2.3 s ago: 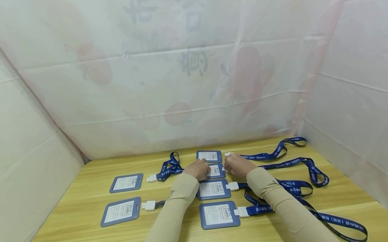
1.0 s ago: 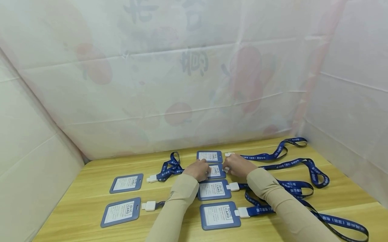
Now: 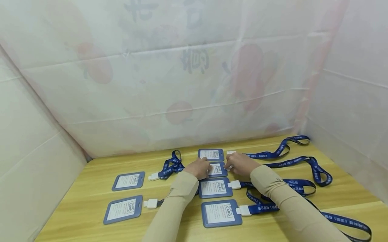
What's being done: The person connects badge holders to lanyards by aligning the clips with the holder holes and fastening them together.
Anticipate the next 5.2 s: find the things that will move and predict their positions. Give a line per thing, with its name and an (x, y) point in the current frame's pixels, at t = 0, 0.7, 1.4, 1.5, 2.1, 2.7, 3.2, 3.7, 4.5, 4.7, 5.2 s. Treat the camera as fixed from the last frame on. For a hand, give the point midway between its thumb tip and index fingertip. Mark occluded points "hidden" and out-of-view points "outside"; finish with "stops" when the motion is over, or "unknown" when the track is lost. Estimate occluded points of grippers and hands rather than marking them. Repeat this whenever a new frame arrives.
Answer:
left hand: (213, 177) (212, 176) (213, 173) (213, 171) (210, 165) (211, 162) (212, 160) stops
right hand: (231, 170) (231, 171) (230, 171) (230, 170) (230, 166) (229, 163) (231, 162) (234, 158) stops

